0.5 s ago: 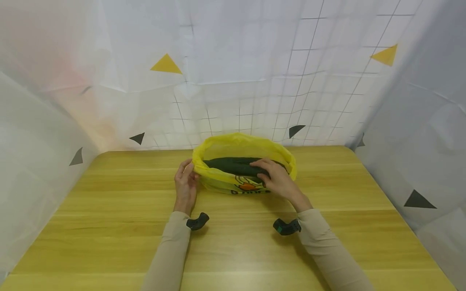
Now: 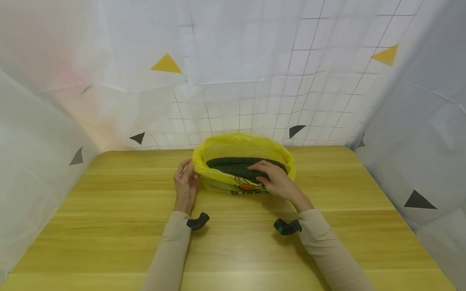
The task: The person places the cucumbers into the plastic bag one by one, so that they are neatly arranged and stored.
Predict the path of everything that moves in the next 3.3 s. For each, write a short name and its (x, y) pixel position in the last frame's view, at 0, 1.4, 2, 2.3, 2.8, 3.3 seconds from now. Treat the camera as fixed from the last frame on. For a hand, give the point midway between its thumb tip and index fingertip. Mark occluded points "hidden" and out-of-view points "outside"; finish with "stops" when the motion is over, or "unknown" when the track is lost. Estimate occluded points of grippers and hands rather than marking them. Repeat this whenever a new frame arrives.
right hand: (257, 174) (256, 173) (258, 171) (259, 170) (269, 161) (284, 152)

